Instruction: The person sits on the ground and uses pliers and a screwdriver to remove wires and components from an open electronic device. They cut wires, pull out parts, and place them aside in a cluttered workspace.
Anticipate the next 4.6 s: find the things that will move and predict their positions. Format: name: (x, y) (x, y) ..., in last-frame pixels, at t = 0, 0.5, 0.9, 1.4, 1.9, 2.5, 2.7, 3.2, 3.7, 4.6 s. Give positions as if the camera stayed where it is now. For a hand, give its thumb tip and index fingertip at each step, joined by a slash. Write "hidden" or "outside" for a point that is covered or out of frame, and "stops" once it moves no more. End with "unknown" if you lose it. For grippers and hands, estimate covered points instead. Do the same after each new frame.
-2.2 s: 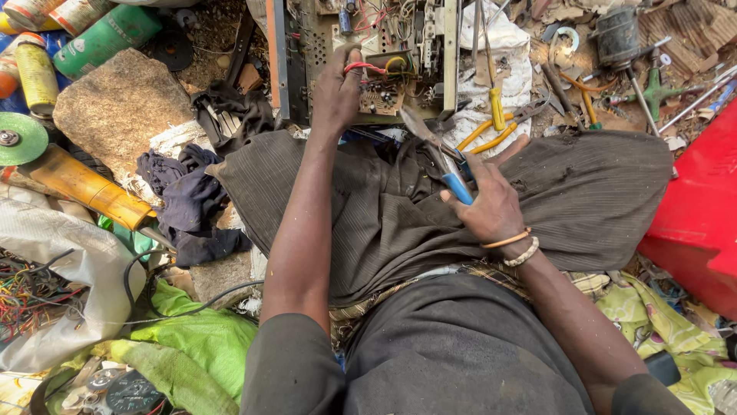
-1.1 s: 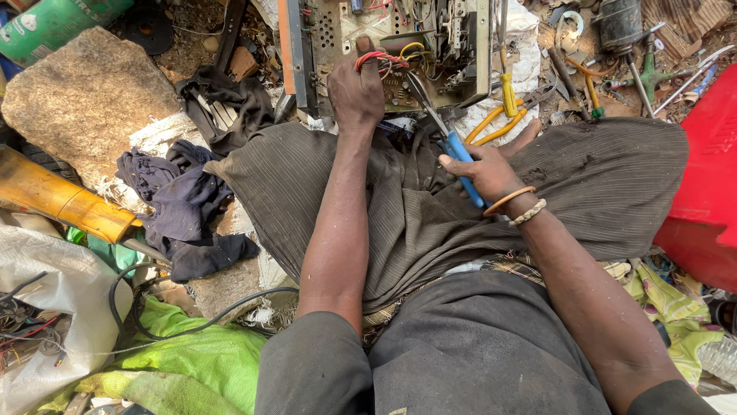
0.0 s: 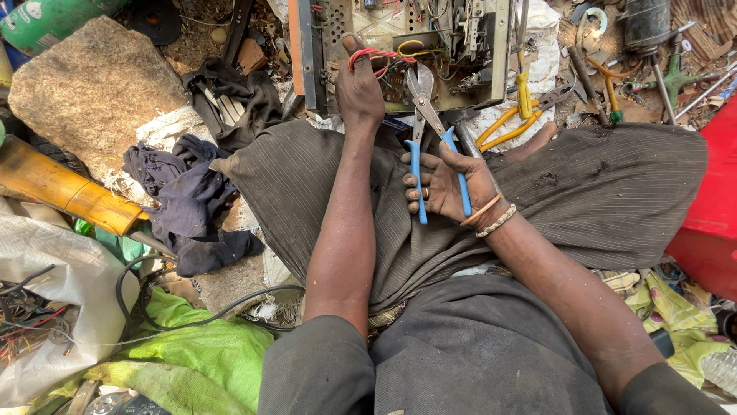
blue-handled metal snips: (428, 129) (430, 125) (423, 134) (428, 131) (424, 131) (430, 133) (419, 127) (421, 137) (421, 142) (461, 173)
red and yellow wire bundle: (380, 54) (370, 52) (364, 52) (352, 58) (356, 58) (354, 37) (346, 40) (335, 42) (335, 55) (394, 127)
left hand: (352, 44)/(374, 79) (337, 45)/(386, 63) (336, 45)/(348, 27) (313, 43)/(354, 33) (315, 45)/(345, 46) (309, 20)/(372, 29) (296, 20)/(367, 37) (304, 16)/(347, 61) (321, 34)/(353, 75) (397, 126)/(393, 122)
right hand: (444, 140)/(402, 160) (436, 142)/(416, 156) (437, 152)/(403, 166) (445, 144)/(409, 163) (431, 151)/(411, 160) (440, 152)/(406, 166) (436, 141)/(398, 158) (419, 159)/(412, 163) (426, 159)/(412, 165) (466, 195)/(458, 204)

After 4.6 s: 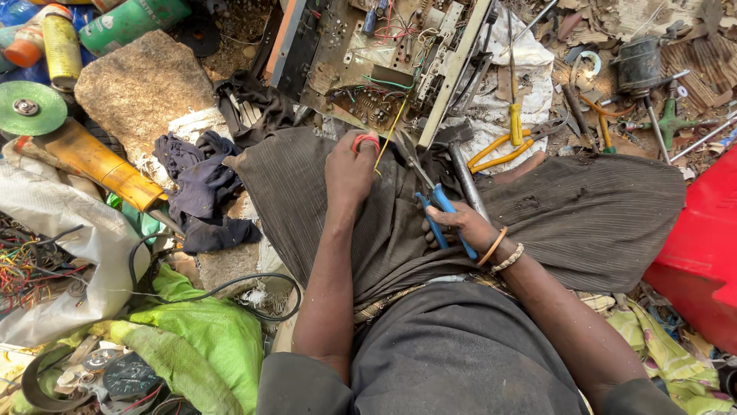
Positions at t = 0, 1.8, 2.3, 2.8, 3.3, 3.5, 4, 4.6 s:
blue-handled metal snips: (430, 188) (430, 207) (420, 199) (405, 193) (387, 173) stops
red and yellow wire bundle: (371, 141) hidden (384, 40) stops
open electronic device chassis: (380, 55) (335, 60) stops
small brown circuit board: (366, 106) (366, 106) (366, 106) (348, 125) (339, 120) (344, 122) stops
left hand: (368, 137)/(367, 135) (413, 33)/(403, 3) (336, 125)/(326, 104) (350, 126)/(331, 110) (340, 126)/(332, 114) (337, 130)/(337, 112) (340, 131)/(340, 113) (342, 131)/(342, 115)
right hand: (431, 208)/(427, 217) (437, 236)/(427, 234) (429, 228)/(415, 217) (410, 215)/(393, 218) (387, 189)/(377, 198) (397, 189)/(385, 200) (387, 195)/(386, 200) (387, 197)/(386, 201)

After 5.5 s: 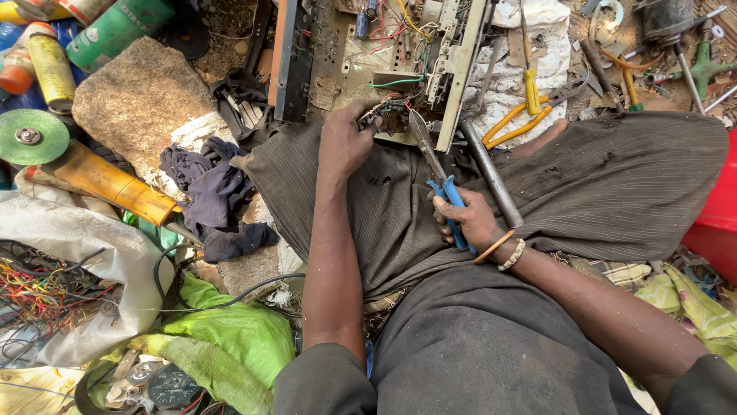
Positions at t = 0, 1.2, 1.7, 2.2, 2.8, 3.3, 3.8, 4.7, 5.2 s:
blue-handled metal snips: (436, 173) (426, 149) (428, 164) (434, 168) (436, 168) (421, 158) (418, 164) (415, 155) (412, 151)
small brown circuit board: (382, 113) (381, 108) (380, 108) (383, 109) (383, 93) (379, 76) (367, 79) stops
left hand: (381, 117)/(377, 96) (376, 112)/(371, 100) (372, 108)/(371, 92) (376, 103)/(371, 93) (378, 91)/(368, 70) (368, 89)/(353, 54) (365, 92)/(346, 55) (363, 89)/(351, 62) (361, 90)/(352, 58)
right hand: (435, 199)/(433, 206) (419, 178)/(438, 159) (422, 191)/(427, 190) (425, 193)/(430, 198) (430, 185)/(429, 195) (414, 178)/(417, 191) (412, 177)/(415, 199) (407, 173)/(407, 191) (400, 173)/(412, 187)

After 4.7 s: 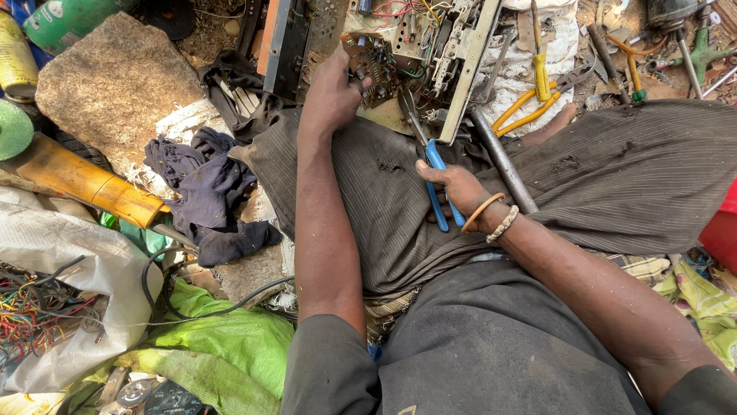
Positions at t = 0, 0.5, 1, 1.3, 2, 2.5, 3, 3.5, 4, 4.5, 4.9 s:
blue-handled metal snips: (426, 146) (422, 142) (428, 147) (427, 144) (432, 145) (426, 141) (423, 133) (427, 151) (459, 178) (468, 181) (556, 139)
small brown circuit board: (372, 69) (371, 68) (369, 68) (373, 73) (370, 65) (377, 64) (372, 67) (330, 42) (267, 169) outside hidden
left hand: (369, 79)/(356, 50) (368, 80)/(358, 46) (368, 83)/(361, 56) (358, 88)/(367, 56) (371, 72)/(355, 37) (371, 80)/(363, 30) (375, 83)/(359, 42) (325, 50)/(318, 21) (274, 186)/(241, 162) outside unknown
right hand: (420, 167)/(418, 185) (412, 166)/(422, 180) (425, 171)/(423, 179) (423, 167)/(427, 183) (429, 167)/(425, 178) (420, 165)/(425, 181) (415, 159)/(428, 179) (421, 177)/(432, 191) (465, 214)/(457, 209) (483, 210)/(446, 194) (570, 177)/(530, 158)

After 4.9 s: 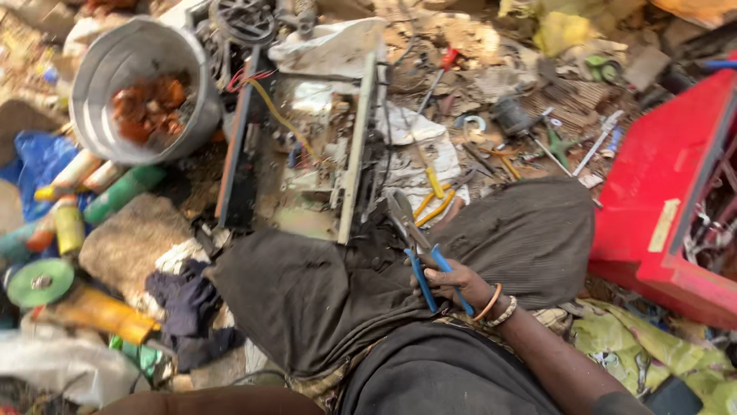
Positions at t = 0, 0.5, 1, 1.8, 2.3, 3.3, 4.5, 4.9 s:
blue-handled metal snips: (419, 246) (495, 239) (479, 207) (392, 190) (349, 140) (366, 137) (375, 138) (369, 149)
red and yellow wire bundle: (260, 90) (260, 90) (260, 90) (254, 149) (243, 153) (239, 191) stops
left hand: (74, 209)/outside (545, 78)/(544, 39) (355, 363)/(354, 357) (303, 205)/(318, 213) (281, 198)/(295, 206) (331, 229)/(314, 227) (335, 230)/(336, 235) (347, 231)/(336, 230)
right hand: (430, 272)/(411, 262) (504, 261)/(477, 247) (481, 229)/(457, 224) (374, 226)/(395, 200) (342, 180)/(371, 140) (355, 177)/(385, 138) (357, 172)/(391, 131) (376, 177)/(373, 132)

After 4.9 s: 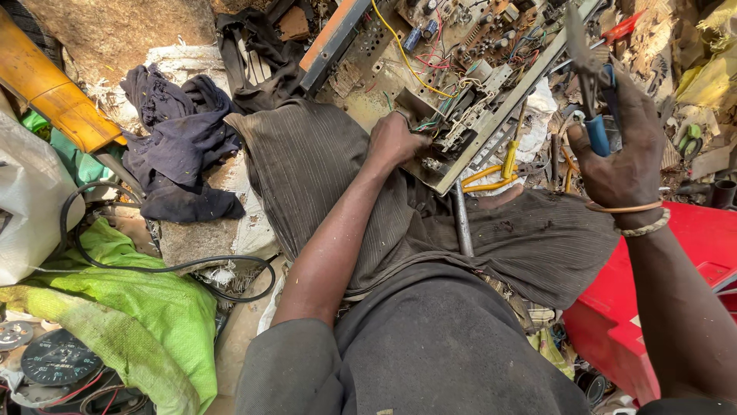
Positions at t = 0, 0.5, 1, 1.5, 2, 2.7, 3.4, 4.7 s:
blue-handled metal snips: (591, 92) (489, 112) (468, 50) (452, 39) (443, 26) (452, 56) (487, 65) (504, 94)
thin green wires: (426, 124) (411, 117) (401, 107) (409, 115) (398, 106) (415, 121) (416, 114) hidden
left hand: (427, 141)/(411, 130) (406, 132)/(396, 120) (386, 105)/(388, 100) (401, 103)/(387, 100) (398, 129)/(394, 108) (403, 139)/(407, 127) (408, 129)/(408, 119) (433, 124)/(421, 124)
right hand: (568, 131)/(616, 76) (540, 100)/(504, 67) (447, 109)/(451, 71) (438, 103)/(434, 68) (433, 92)/(425, 55) (449, 112)/(452, 83) (448, 114)/(473, 91) (463, 132)/(528, 109)

